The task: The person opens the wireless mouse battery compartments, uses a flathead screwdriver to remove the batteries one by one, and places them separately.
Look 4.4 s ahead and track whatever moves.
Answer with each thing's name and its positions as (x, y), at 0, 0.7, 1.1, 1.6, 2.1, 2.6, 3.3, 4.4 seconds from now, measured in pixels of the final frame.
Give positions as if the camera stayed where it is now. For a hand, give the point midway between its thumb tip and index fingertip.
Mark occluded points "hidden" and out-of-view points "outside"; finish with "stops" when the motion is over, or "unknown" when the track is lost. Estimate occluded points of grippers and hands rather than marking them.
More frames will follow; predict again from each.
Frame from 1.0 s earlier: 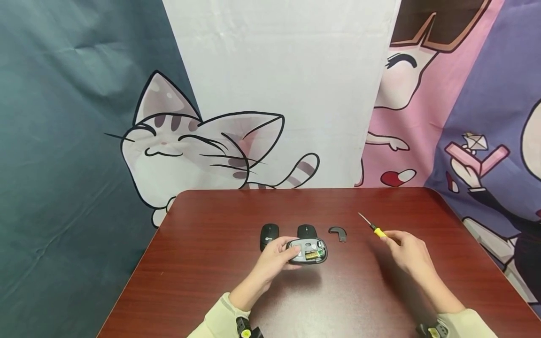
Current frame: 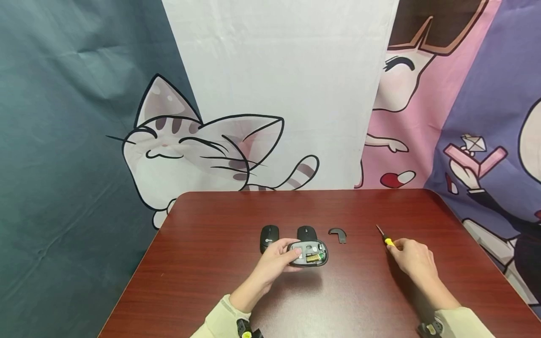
right hand: (394, 247) (392, 250) (391, 251) (386, 245) (366, 248) (352, 256) (342, 260) (331, 262)

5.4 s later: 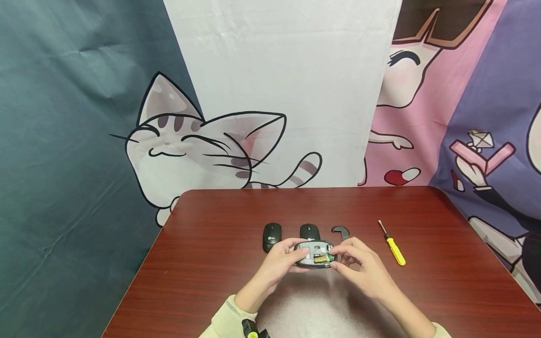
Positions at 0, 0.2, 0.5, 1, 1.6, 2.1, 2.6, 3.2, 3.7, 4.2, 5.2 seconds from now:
black wireless mouse: (314, 254) (315, 255) (317, 256) (317, 254) (321, 250) (335, 254) (345, 254) (350, 252) (352, 253) stops
gold and green battery: (323, 258) (323, 260) (325, 261) (328, 257) (345, 240) (354, 231) (359, 229) (362, 227) (359, 228) stops
left hand: (309, 248) (310, 249) (311, 250) (312, 249) (315, 245) (328, 250) (340, 252) (345, 249) (347, 249) (347, 248) (346, 253)
right hand: (331, 262) (331, 263) (331, 264) (339, 260) (355, 243) (364, 234) (369, 230) (370, 227) (367, 229) (365, 232) (368, 233)

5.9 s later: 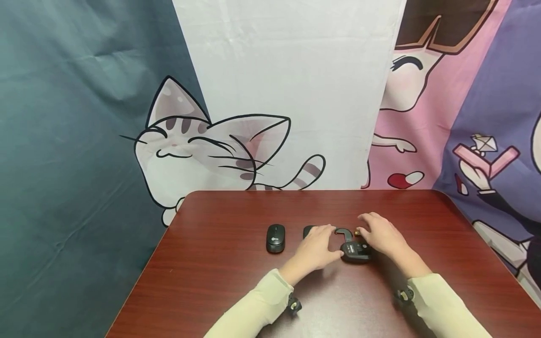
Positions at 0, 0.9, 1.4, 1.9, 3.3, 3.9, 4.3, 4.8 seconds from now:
black wireless mouse: (309, 233) (309, 233) (314, 240) (313, 239) (316, 232) (315, 248) (313, 252) (314, 256)
black hook-shaped battery cover: hidden hidden hidden hidden (320, 221) (321, 236) (320, 240) (321, 243)
left hand: (339, 241) (309, 241) (307, 243) (309, 241) (313, 227) (315, 242) stops
right hand: (358, 225) (325, 239) (317, 244) (315, 241) (321, 230) (321, 244) (320, 249) (320, 253)

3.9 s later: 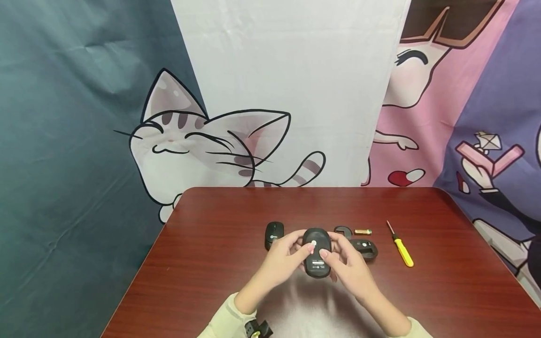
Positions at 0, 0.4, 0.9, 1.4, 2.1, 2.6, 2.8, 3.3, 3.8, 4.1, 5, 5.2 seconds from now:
black wireless mouse: (317, 253) (316, 257) (316, 261) (316, 261) (314, 263) (314, 263) (313, 263) (308, 260) (303, 263) (300, 265) (295, 267) (293, 266)
black hook-shaped battery cover: (321, 237) (320, 240) (321, 243) (321, 243) (318, 245) (318, 245) (317, 244) (312, 234) (308, 222) (306, 220) (305, 226) (305, 227)
left hand: (315, 242) (313, 240) (312, 242) (314, 245) (312, 251) (311, 254) (311, 254) (305, 251) (301, 252) (297, 254) (293, 256) (292, 255)
right hand: (321, 244) (320, 249) (320, 253) (322, 253) (320, 250) (320, 242) (319, 244) (314, 238) (310, 224) (307, 222) (307, 226) (307, 227)

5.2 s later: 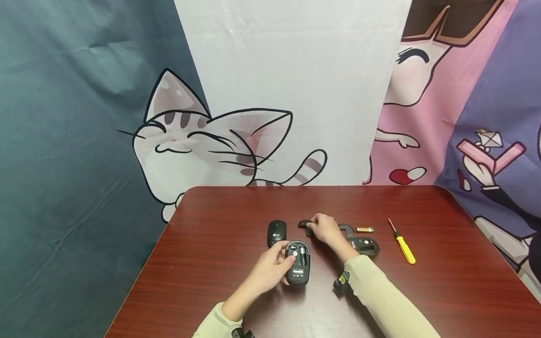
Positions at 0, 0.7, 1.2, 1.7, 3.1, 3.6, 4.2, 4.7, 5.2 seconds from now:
black wireless mouse: (297, 263) (298, 263) (298, 260) (298, 255) (299, 250) (296, 244) (297, 241) (299, 242) (304, 242)
left hand: (295, 252) (297, 251) (294, 249) (295, 243) (295, 245) (292, 239) (293, 239) stops
right hand: (310, 225) (309, 227) (311, 225) (323, 217) (385, 227) (397, 233) (403, 241) (404, 244) (406, 251)

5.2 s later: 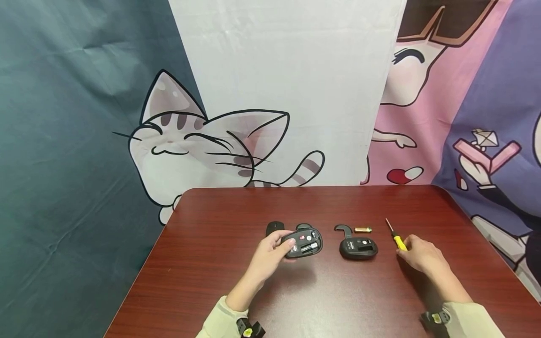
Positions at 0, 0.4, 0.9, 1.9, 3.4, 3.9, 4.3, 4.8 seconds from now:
yellow-handled screwdriver: (398, 240) (403, 231) (405, 222) (386, 229) (369, 241) (359, 245) (349, 249) (358, 244)
black wireless mouse: (302, 243) (303, 242) (305, 243) (315, 243) (319, 248) (318, 250) (319, 251) (317, 247)
left hand: (295, 239) (296, 239) (299, 239) (309, 237) (313, 245) stops
right hand: (404, 251) (416, 239) (416, 220) (399, 225) (377, 239) (364, 245) (347, 248) (365, 242)

